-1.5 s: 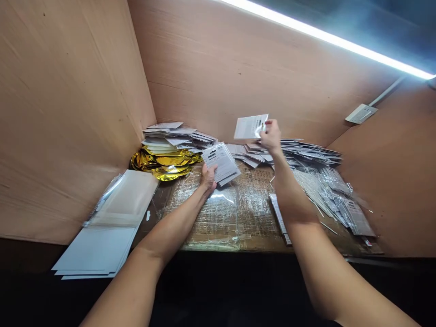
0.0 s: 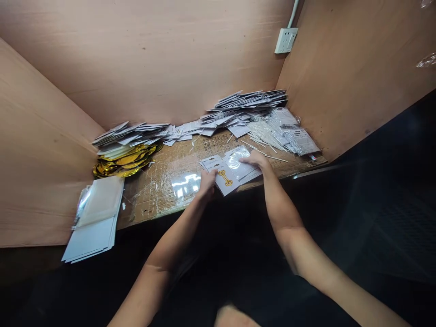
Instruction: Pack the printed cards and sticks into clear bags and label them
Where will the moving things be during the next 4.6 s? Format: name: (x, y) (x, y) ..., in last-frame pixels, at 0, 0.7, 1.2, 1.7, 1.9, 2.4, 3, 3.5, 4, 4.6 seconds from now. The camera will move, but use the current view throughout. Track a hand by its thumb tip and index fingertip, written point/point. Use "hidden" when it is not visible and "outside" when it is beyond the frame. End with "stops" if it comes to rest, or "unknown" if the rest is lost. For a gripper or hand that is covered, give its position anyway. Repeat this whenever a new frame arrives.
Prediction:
stack of printed cards: (219, 175) (231, 159) (199, 167) (193, 171) (206, 164) (231, 160) (231, 169) (226, 151) (236, 166) (240, 200)
single printed card with gold emblem: (238, 131) (238, 131) (232, 129) (235, 123) (233, 142) hidden hidden hidden hidden hidden
left hand: (219, 169)/(217, 167) (225, 163)/(216, 151) (202, 163)/(199, 159) (189, 167)/(187, 167) (202, 159)/(198, 161) (233, 174)/(223, 161) (233, 172)/(231, 168) (223, 155)/(222, 155) (238, 176)/(226, 164) (204, 186)/(195, 184)
right hand: (240, 162)/(248, 160) (235, 161)/(236, 152) (224, 140)/(228, 140) (242, 127)/(241, 129) (244, 138)/(245, 146) (236, 173)/(236, 154) (236, 179)/(238, 169) (224, 171)/(227, 159) (235, 177)/(235, 167) (245, 205)/(247, 197)

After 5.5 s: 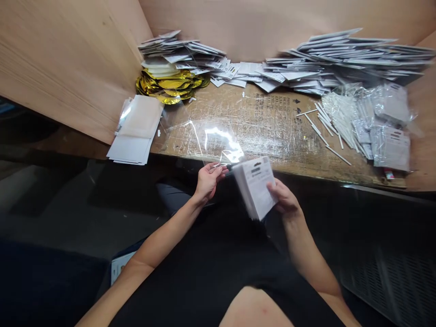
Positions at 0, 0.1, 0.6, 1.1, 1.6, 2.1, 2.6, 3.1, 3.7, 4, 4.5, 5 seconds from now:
stack of printed cards: (255, 187) (245, 198) (244, 187) (244, 174) (253, 151) (250, 132) (253, 135) (255, 133) (269, 131) (268, 129) (268, 129) (265, 147)
clear plastic bag: (217, 145) (216, 146) (224, 152) (233, 139) (255, 122) (250, 129) (252, 136) (254, 136) (268, 138) (266, 137) (265, 137) (262, 158)
left hand: (225, 166)/(219, 165) (227, 164)/(222, 164) (227, 166)/(228, 170) (227, 158)/(235, 162) (237, 139)/(238, 128) (243, 141)/(243, 133) (240, 142)/(240, 128) (251, 133)/(245, 128) (274, 131)/(270, 112) (273, 135)/(273, 115) (273, 134)/(274, 115) (261, 148)/(273, 141)
right hand: (262, 182)/(253, 179) (257, 190)/(245, 188) (250, 183)/(245, 185) (252, 173)/(255, 163) (260, 155)/(267, 142) (257, 141)/(259, 133) (263, 140)/(261, 135) (265, 140)/(264, 135) (269, 155)/(274, 146) (259, 159)/(252, 159) (252, 159)/(250, 162) (291, 217)/(293, 222)

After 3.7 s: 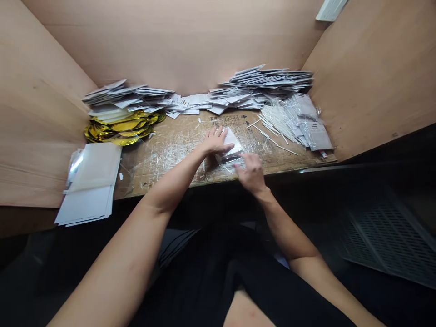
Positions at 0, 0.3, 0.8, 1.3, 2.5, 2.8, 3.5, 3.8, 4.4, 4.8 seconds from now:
stack of printed cards: (230, 145) (229, 145) (228, 144) (229, 161) (223, 158) (241, 164) (310, 112) (312, 113) stops
clear plastic bag: (230, 152) (229, 152) (228, 151) (230, 170) (222, 160) (241, 164) (310, 112) (312, 113) stops
stack of printed cards: hidden hidden hidden hidden hidden hidden hidden hidden (210, 61) (167, 94)
left hand: (233, 145)/(226, 130) (233, 149)/(229, 132) (233, 148)/(229, 132) (226, 163)/(234, 154) (217, 163)/(210, 165) (235, 171)/(227, 174) (213, 133)/(210, 134) (201, 124)/(201, 127) (203, 127)/(204, 131) (170, 109)/(188, 119)
right hand: (234, 166)/(236, 158) (228, 172)/(223, 174) (221, 174)/(222, 177) (274, 214)/(278, 218) (237, 153)/(241, 158) (268, 161)/(262, 166) (326, 118)/(324, 123) (285, 94)/(289, 90) (223, 93)/(218, 89) (216, 117)/(210, 115)

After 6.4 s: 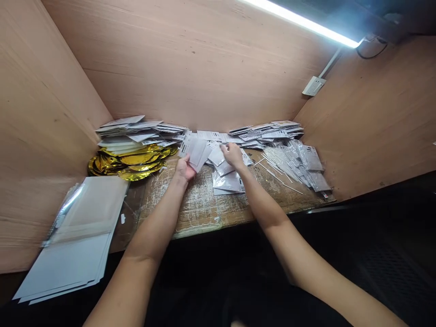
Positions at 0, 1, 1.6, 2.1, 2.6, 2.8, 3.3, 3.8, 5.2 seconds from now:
stack of printed cards: (227, 176) (227, 176) (227, 176) (227, 176) (236, 178) (234, 170) (221, 175) (243, 164) (306, 210)
small stack of printed cards: (196, 151) (210, 154) (228, 165) (279, 192) (277, 195) (277, 195) (277, 195) (277, 195) hidden
left hand: (191, 153)/(193, 149) (197, 154)/(201, 149) (220, 164)/(214, 152) (213, 163)/(213, 163) unknown
right hand: (219, 145)/(223, 149) (222, 138)/(223, 144) (230, 166)/(231, 159) (274, 178)/(281, 179) (230, 158)/(235, 159) (234, 155)/(234, 156) (234, 177)/(236, 172) (235, 160)/(237, 151) unknown

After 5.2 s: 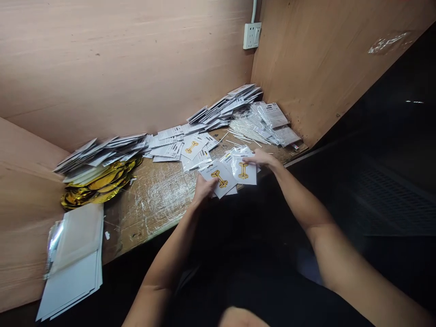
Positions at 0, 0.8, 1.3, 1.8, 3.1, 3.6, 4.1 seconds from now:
stack of printed cards: (219, 178) (157, 178) (153, 185) (170, 174) (164, 140) (152, 138) (148, 139)
left hand: (220, 179)/(217, 172) (192, 182)/(180, 174) (188, 190)/(169, 177) (189, 184)/(180, 176) (175, 159)/(179, 155) stops

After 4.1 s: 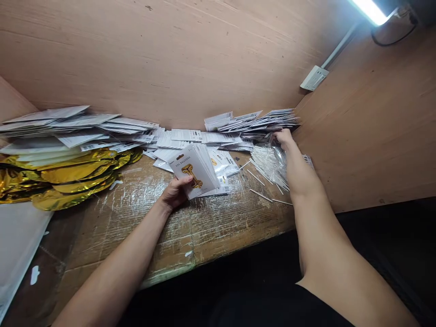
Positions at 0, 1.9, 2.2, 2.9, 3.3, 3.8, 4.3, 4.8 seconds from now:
stack of printed cards: (194, 171) (131, 293) (121, 271) (134, 274) (274, 248) (222, 316) outside outside
clear plastic bag: (278, 154) (216, 298) (216, 298) (216, 298) (205, 240) (211, 249) (207, 275) (188, 301)
right hand: (269, 134)/(269, 134) (169, 314)/(159, 294) (135, 300)/(124, 291) (163, 289)/(164, 250) (274, 258)/(275, 239) (234, 314)/(219, 287) outside outside/(209, 324)

